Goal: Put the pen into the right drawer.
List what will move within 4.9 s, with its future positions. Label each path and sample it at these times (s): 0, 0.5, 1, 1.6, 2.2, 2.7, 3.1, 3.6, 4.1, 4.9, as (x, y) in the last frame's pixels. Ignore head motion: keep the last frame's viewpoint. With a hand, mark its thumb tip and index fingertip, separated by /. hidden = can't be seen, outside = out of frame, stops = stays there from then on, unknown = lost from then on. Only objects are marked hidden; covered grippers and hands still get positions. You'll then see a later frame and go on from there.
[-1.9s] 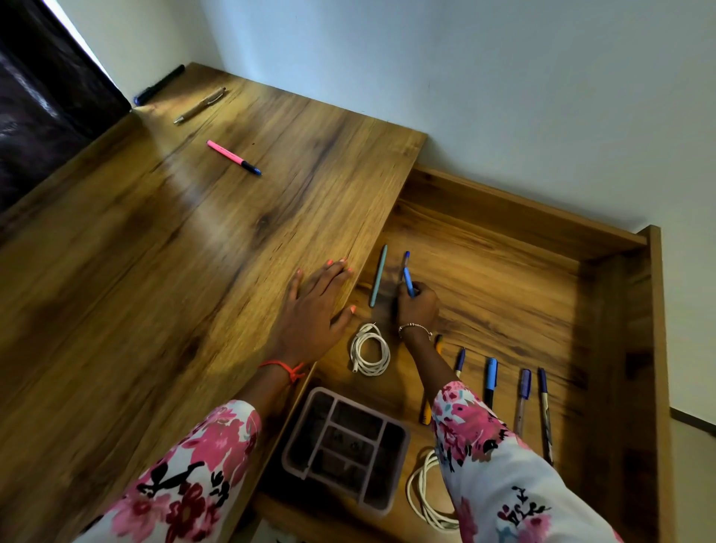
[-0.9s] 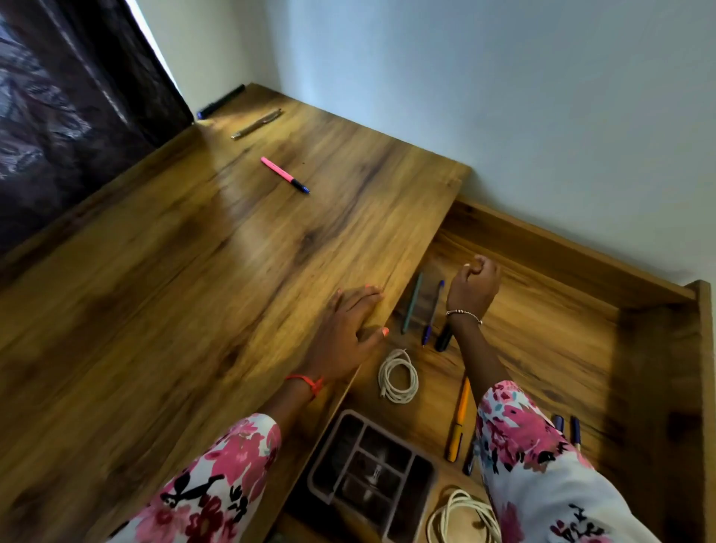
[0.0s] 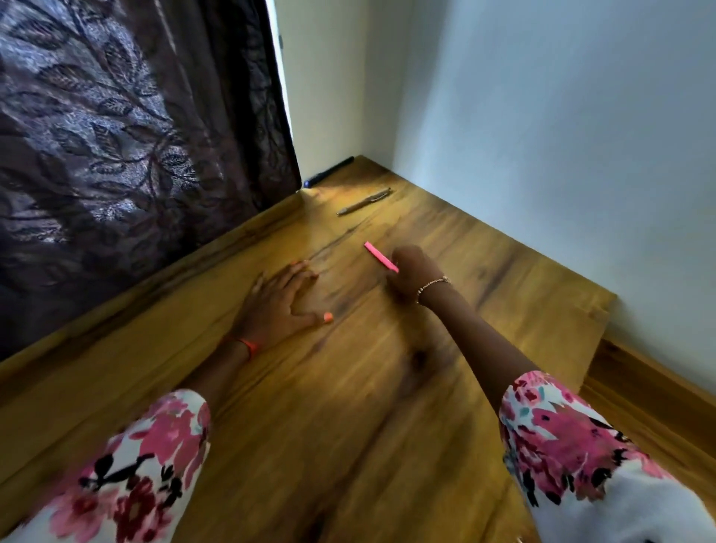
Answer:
pink pen with blue tip: (389, 264) (357, 201) (332, 187) (335, 188) (357, 307) (658, 433) (661, 509) (666, 516) (659, 520) outside
silver-grey pen: (365, 202) (365, 202) (365, 202) (356, 241) (344, 293) (636, 431) (640, 465) (645, 505) (649, 542) outside
black marker pen: (329, 171) (329, 171) (324, 175) (347, 194) (378, 315) (626, 424) (634, 507) (634, 525) stops
left hand: (331, 316)/(319, 269) (322, 302)/(313, 258) (315, 296)/(309, 262) (314, 296)/(307, 262) (321, 306)/(308, 281) (541, 429)/(525, 369) (544, 434)/(538, 380) stops
right hand: (385, 273)/(394, 262) (366, 210)/(331, 180) (335, 209)/(321, 176) (348, 200)/(341, 182) (358, 300)/(359, 292) (606, 414)/(619, 428) (621, 492)/(631, 505) (640, 496)/(638, 510) (658, 523)/(662, 518) outside

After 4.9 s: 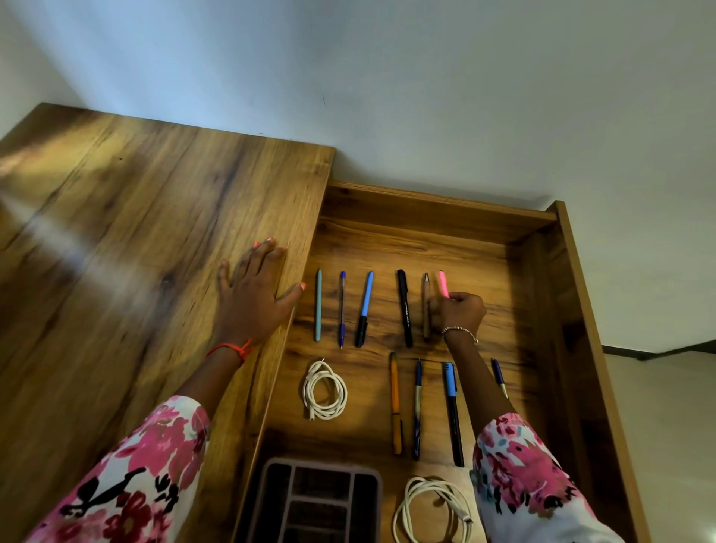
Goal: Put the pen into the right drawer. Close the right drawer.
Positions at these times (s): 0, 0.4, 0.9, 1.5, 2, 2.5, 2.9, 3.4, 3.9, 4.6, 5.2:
wooden drawer: (434, 381) (434, 381) (434, 381) (434, 381) (434, 381) (434, 381) (434, 381) (434, 381) (451, 363) (402, 359) (349, 352)
left hand: (299, 284)/(283, 246) (300, 281)/(283, 244) (298, 325)/(277, 286) outside/(196, 542) outside outside (628, 529)/(495, 513) (695, 468)/(602, 448) (626, 471)/(571, 457) (527, 453)/(480, 437) (403, 430)/(355, 416)
right hand: (444, 298)/(445, 299) (441, 305)/(446, 305) (445, 302)/(453, 301) (342, 406)/(347, 396) outside outside (556, 481)/(476, 436) (623, 438)/(549, 400) (625, 436)/(536, 402) (507, 417)/(456, 390) (404, 424)/(338, 371)

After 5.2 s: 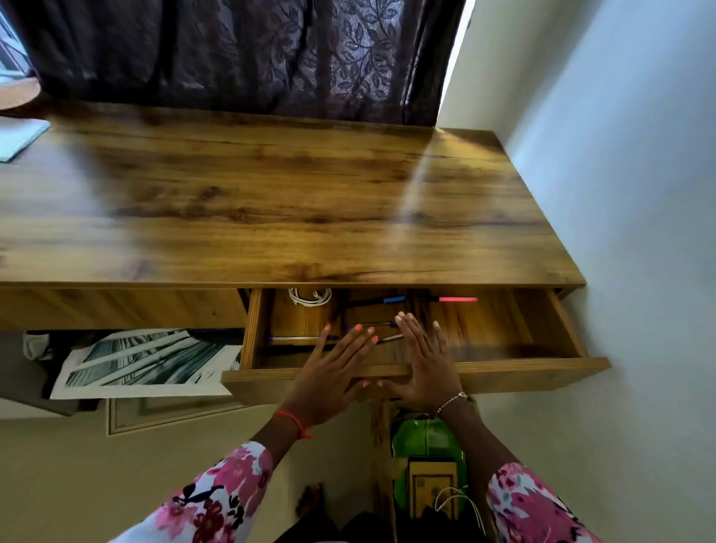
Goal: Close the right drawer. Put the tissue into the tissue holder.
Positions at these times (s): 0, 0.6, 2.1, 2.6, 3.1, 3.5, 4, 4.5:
wooden drawer: (412, 341) (408, 316) (432, 292) (432, 292) (432, 292) hidden hidden hidden
left hand: (369, 379)/(372, 332) (364, 320)/(355, 273) (355, 290)/(351, 260) (238, 251)/(213, 219) (15, 240)/outside outside outside outside
right hand: (374, 377)/(397, 319) (370, 323)/(386, 273) (365, 284)/(372, 261) (265, 240)/(276, 227) (83, 221)/(98, 205) (42, 213)/(56, 201) (40, 151)/(57, 150) (42, 111)/(46, 106)

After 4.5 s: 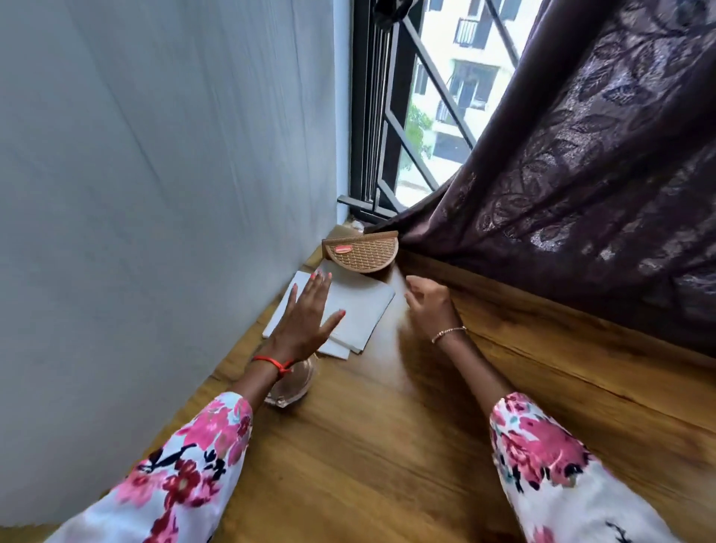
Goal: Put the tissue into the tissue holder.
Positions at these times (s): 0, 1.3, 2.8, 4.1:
brown semicircular tissue holder: (361, 252) (367, 225) (440, 320) (439, 317)
left hand: (347, 309)/(328, 270) (332, 232)/(324, 198) (402, 308)/(397, 293) (301, 310)/(291, 304)
right hand: (408, 294)/(410, 283) (388, 236)/(388, 230) (476, 300)/(476, 290) (366, 294)/(380, 279)

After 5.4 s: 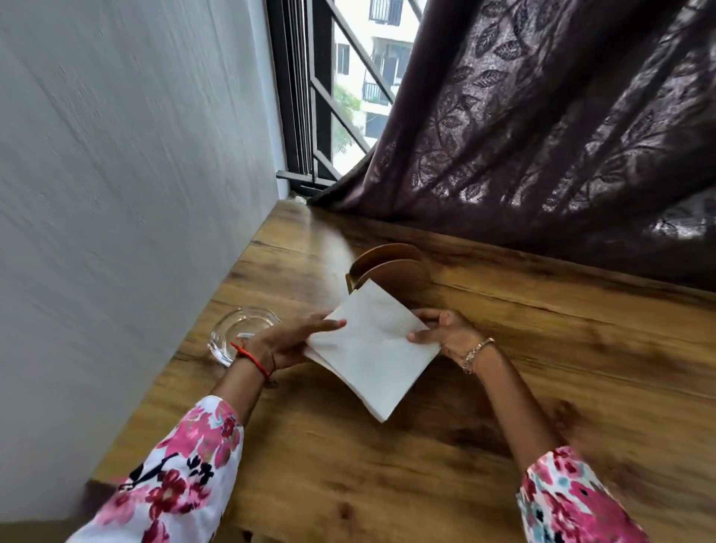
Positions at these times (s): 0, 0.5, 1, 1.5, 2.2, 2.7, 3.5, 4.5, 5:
stack of white tissues: (373, 348) (375, 351) (388, 349) (400, 346) (393, 348) (393, 350) (395, 355) (395, 359) (395, 361)
left hand: (348, 326)/(358, 323) (347, 346)/(368, 315) (341, 338)/(359, 308) (336, 335)/(352, 331) (344, 335)/(356, 324) (348, 332)/(358, 325) (343, 339)/(350, 330) stops
right hand: (409, 344)/(401, 317) (404, 343)/(397, 313) (427, 344)/(421, 324) (447, 348)/(440, 339) (442, 346)/(438, 329) (448, 357)/(436, 324) (451, 353)/(446, 333) (457, 349)/(449, 344) (450, 360)/(447, 343)

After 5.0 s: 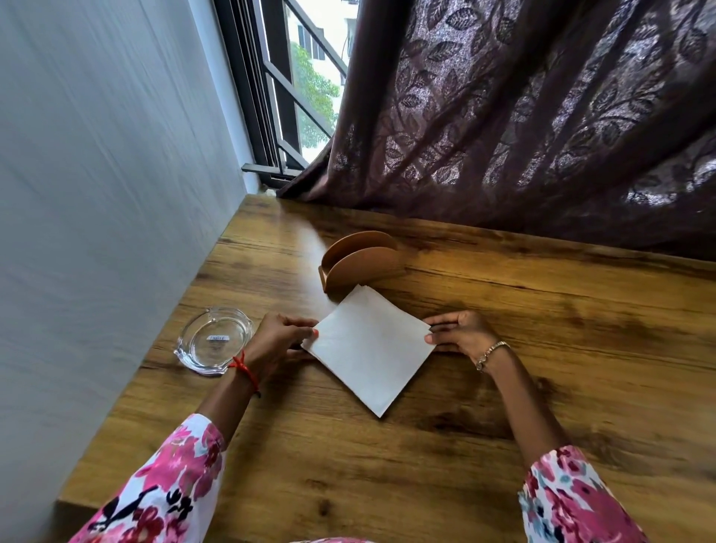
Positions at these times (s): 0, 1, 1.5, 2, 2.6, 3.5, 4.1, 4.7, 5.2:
stack of white tissues: (369, 349) (369, 348) (367, 349) (370, 321) (370, 303) (368, 226) (365, 243) (355, 241) (362, 242)
left hand: (317, 332)/(321, 323) (317, 334)/(324, 324) (321, 334)/(326, 321) (312, 310)/(318, 300) (304, 315)/(312, 311) (314, 249)/(315, 241) (315, 280)/(315, 269) (295, 287)/(286, 253) (209, 335)/(195, 308)
right hand: (425, 344)/(423, 327) (417, 321)/(420, 314) (407, 320)/(409, 310) (408, 316)/(404, 297) (429, 307)/(413, 305) (414, 238)/(414, 226) (407, 258)/(403, 246) (378, 253)/(375, 240) (368, 282)/(398, 245)

